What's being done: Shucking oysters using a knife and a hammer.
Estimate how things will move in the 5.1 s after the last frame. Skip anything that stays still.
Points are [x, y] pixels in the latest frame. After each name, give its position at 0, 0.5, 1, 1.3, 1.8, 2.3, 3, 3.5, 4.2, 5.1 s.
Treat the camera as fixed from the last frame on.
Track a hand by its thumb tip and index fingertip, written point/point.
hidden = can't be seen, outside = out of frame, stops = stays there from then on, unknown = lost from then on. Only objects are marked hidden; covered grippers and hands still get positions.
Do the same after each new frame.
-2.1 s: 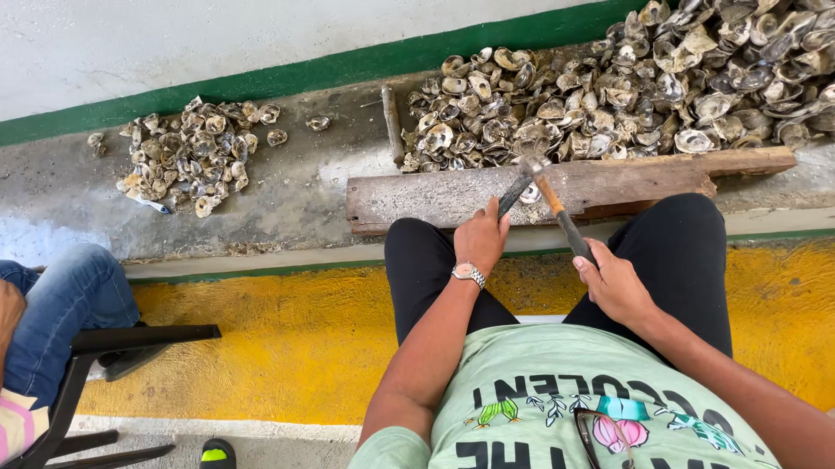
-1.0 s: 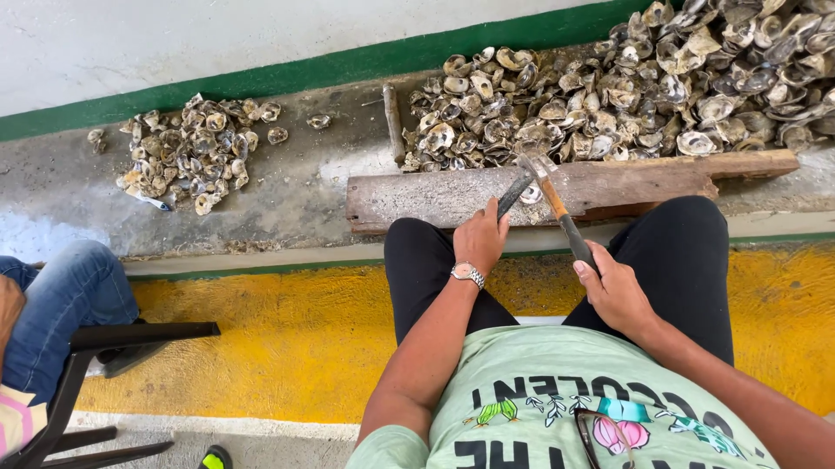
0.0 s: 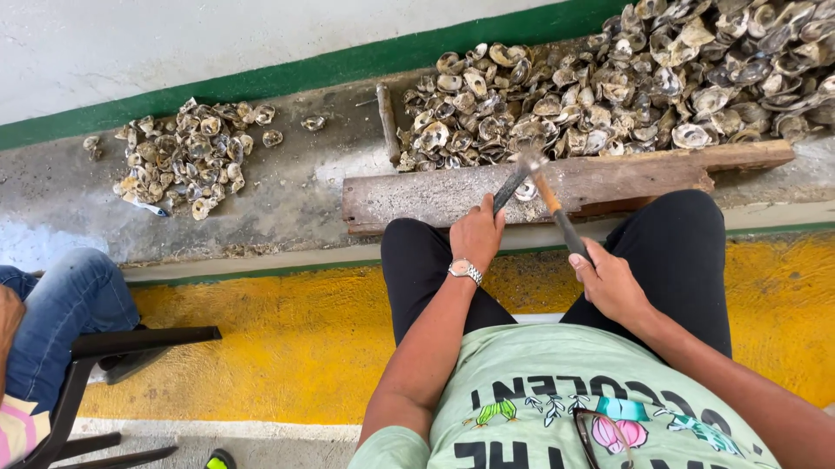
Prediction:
hammer with orange and black handle: [558, 214] [563, 209] [560, 207] [560, 208] [555, 214] [559, 210] [576, 163] [591, 137] [593, 144] [593, 144]
black-handled tool with a metal spike: [509, 189] [510, 189] [509, 188] [509, 188] [506, 192] [508, 189] [502, 190] [510, 194] [523, 196] [483, 190]
white oyster shell: [526, 190] [526, 190] [526, 190] [526, 190] [526, 190] [526, 190] [526, 190] [526, 190] [547, 188] [547, 178]
left hand: [503, 211]/[490, 196] [504, 210]/[489, 196] [503, 210]/[488, 195] [503, 211]/[486, 194] [503, 211]/[489, 195] [502, 212]/[487, 196] [499, 212]/[488, 200] [507, 213]/[496, 198] [516, 220]/[504, 201] [486, 208]/[479, 208]
right hand: [572, 259]/[573, 252] [575, 256]/[578, 235] [573, 256]/[575, 236] [574, 255]/[574, 237] [569, 258]/[572, 247] [572, 257]/[577, 236] [588, 208]/[599, 188] [577, 156]/[590, 138] [552, 187]/[557, 182] [556, 178]/[551, 165]

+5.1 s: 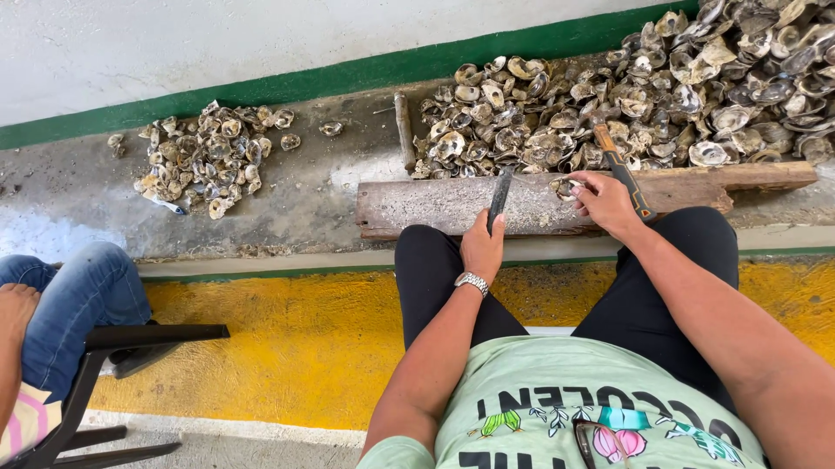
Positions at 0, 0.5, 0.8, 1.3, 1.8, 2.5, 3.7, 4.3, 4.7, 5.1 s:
hammer with orange and black handle: [613, 160] [613, 160] [613, 160] [613, 160] [613, 160] [613, 160] [613, 160] [613, 160] [612, 155] [647, 135]
black-handled tool with a metal spike: [500, 198] [521, 222] [537, 235] [542, 232] [516, 203] [523, 223] [502, 180] [494, 187] [497, 196] [503, 197]
white oyster shell: [568, 189] [573, 197] [481, 159] hidden hidden hidden hidden hidden hidden hidden
brownish oyster shell: hidden hidden hidden hidden hidden hidden [560, 92] [539, 195] stops
left hand: [502, 216]/[495, 216] [517, 235]/[512, 254] [529, 247]/[524, 261] [530, 244]/[524, 260] [511, 222]/[506, 227] [515, 236]/[508, 244] [502, 197]/[497, 196] [494, 204]/[487, 203] [497, 213]/[489, 211] [501, 216]/[494, 214]
right hand: [574, 189]/[569, 176] [581, 195]/[580, 178] [495, 154]/[510, 153] [514, 183]/[507, 182] [605, 162]/[599, 163] [602, 162]/[594, 161] [571, 115]/[566, 107] [570, 179]/[572, 173] [620, 191]/[635, 178] [631, 183]/[631, 190]

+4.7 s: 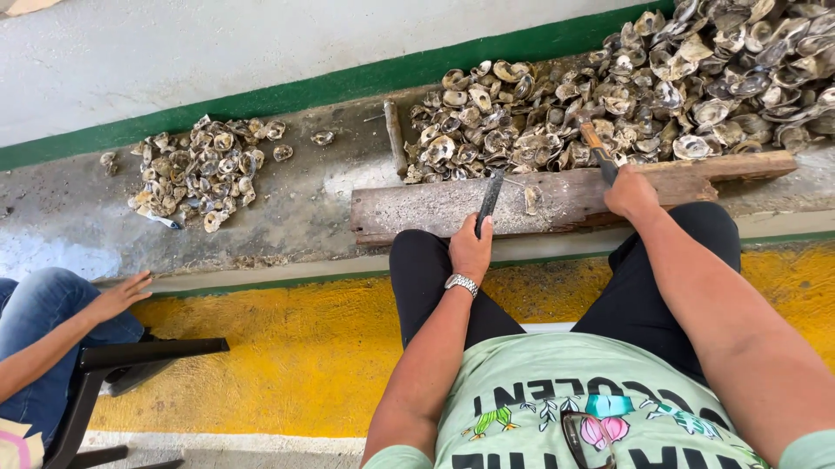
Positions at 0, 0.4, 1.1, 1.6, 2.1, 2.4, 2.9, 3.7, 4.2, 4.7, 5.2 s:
hammer with orange and black handle: [601, 155] [634, 135] [574, 189] [573, 187] [575, 203] [576, 210] [576, 209] [575, 208] [585, 200] [566, 204] [563, 208]
black-handled tool with a metal spike: [489, 201] [495, 201] [508, 191] [510, 189] [519, 185] [521, 184] [520, 185] [521, 182] [519, 184] stops
left hand: [490, 218]/[482, 216] [494, 220]/[487, 218] [503, 210]/[495, 191] [505, 207]/[497, 189] [511, 204]/[504, 186] stops
right hand: [611, 190]/[625, 177] [621, 182]/[621, 189] [586, 237]/[580, 227] [586, 236]/[581, 225] [592, 250]/[582, 241] [592, 258]/[582, 245] [592, 258]/[582, 242] [591, 255]/[579, 249] [597, 247]/[585, 237] [586, 254]/[576, 238] [581, 256]/[572, 245]

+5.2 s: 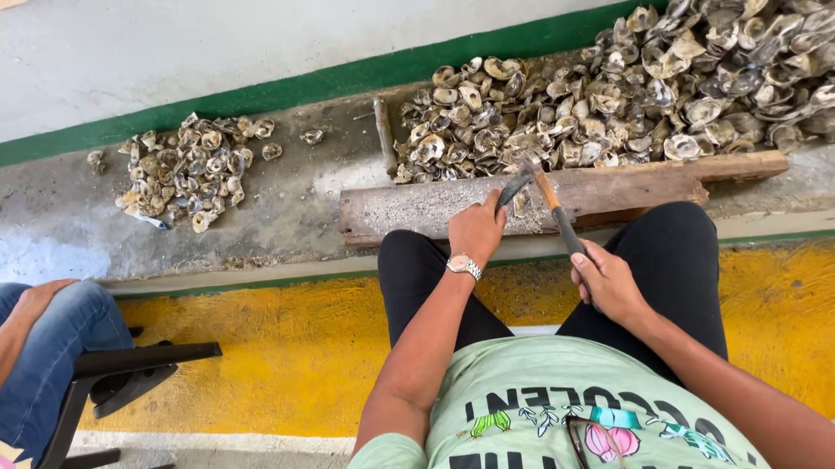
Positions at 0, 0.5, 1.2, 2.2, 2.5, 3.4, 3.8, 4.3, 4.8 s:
hammer with orange and black handle: [557, 211] [569, 204] [564, 163] [570, 156] stops
black-handled tool with a metal spike: [510, 190] [511, 188] [507, 193] [489, 192] [480, 201] [484, 215] [486, 203] [487, 198] [496, 192]
brownish oyster shell: [522, 205] [522, 205] [522, 205] [554, 188] [553, 194] hidden hidden hidden hidden
left hand: [504, 207]/[498, 190] [503, 210]/[494, 192] [503, 213]/[490, 200] [492, 214]/[483, 207] [481, 219]/[478, 229] [486, 222]/[484, 232] [486, 219]/[481, 224] [487, 216]/[483, 221] [494, 210]/[486, 207]
right hand: [575, 259]/[566, 247] [584, 254]/[573, 235] [578, 201]/[586, 187] [553, 188]/[561, 195] [553, 196]/[554, 181] [456, 191]/[455, 192] [550, 202]/[550, 203] [541, 199]/[542, 202] [528, 134]/[529, 135]

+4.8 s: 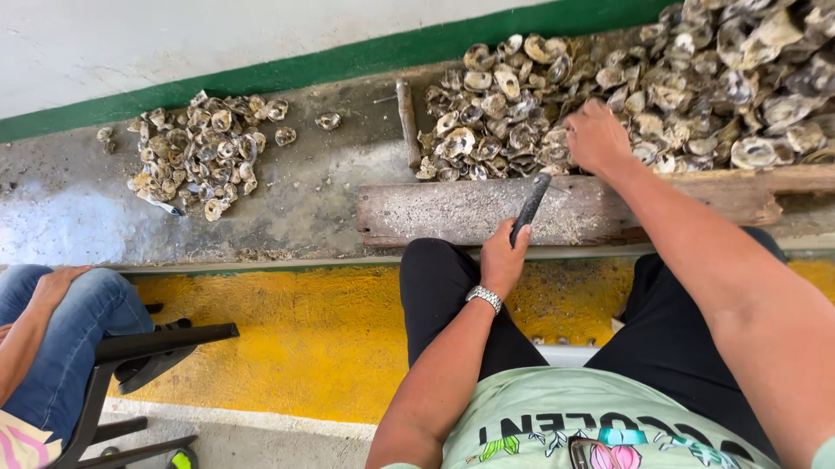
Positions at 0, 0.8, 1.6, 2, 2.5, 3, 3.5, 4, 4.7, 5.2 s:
hammer with orange and black handle: [621, 171] [621, 171] [621, 171] [621, 171] [621, 171] [616, 172] [615, 156] [625, 238] [606, 265] [596, 274]
black-handled tool with a metal spike: [531, 206] [532, 205] [523, 199] [518, 198] [492, 203] [499, 216] [501, 217] [530, 228] stops
round gray oyster shell: hidden hidden hidden [566, 78] [562, 183] [555, 220] stops
left hand: [528, 227]/[518, 220] [531, 223]/[520, 219] [522, 219]/[512, 215] [518, 216]/[512, 213] [498, 221]/[493, 221] [503, 235]/[492, 228] [502, 238]/[494, 234] [524, 254]/[510, 241] stops
right hand: [572, 135]/[572, 135] [550, 128]/[559, 106] [555, 112]/[558, 92] [569, 83]/[569, 79] [566, 186]/[567, 188] [624, 213]/[643, 190] [605, 199]/[615, 199] [613, 276]/[610, 271] [609, 300]/[604, 287] [606, 307]/[601, 290]

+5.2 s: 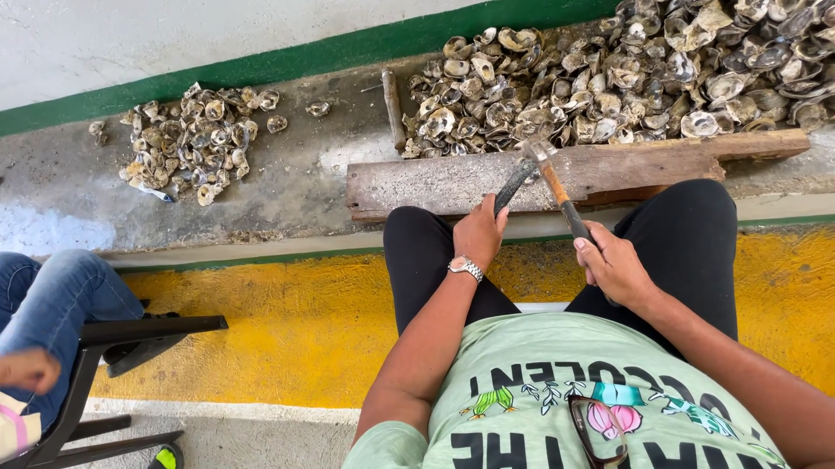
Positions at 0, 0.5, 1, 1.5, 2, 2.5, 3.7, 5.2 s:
hammer with orange and black handle: [568, 206] [566, 207] [560, 211] [562, 210] [567, 208] [563, 209] [570, 204] [581, 137]
round gray oyster shell: [528, 171] [528, 171] [528, 171] [528, 171] [528, 171] [528, 171] [528, 171] [559, 181]
right hand: [579, 241]/[575, 230] [577, 243]/[572, 235] [574, 244]/[573, 242] [575, 247]/[572, 231] [578, 245]/[575, 227] [575, 243]/[572, 232] [578, 243]/[575, 231] [560, 175]/[566, 172]

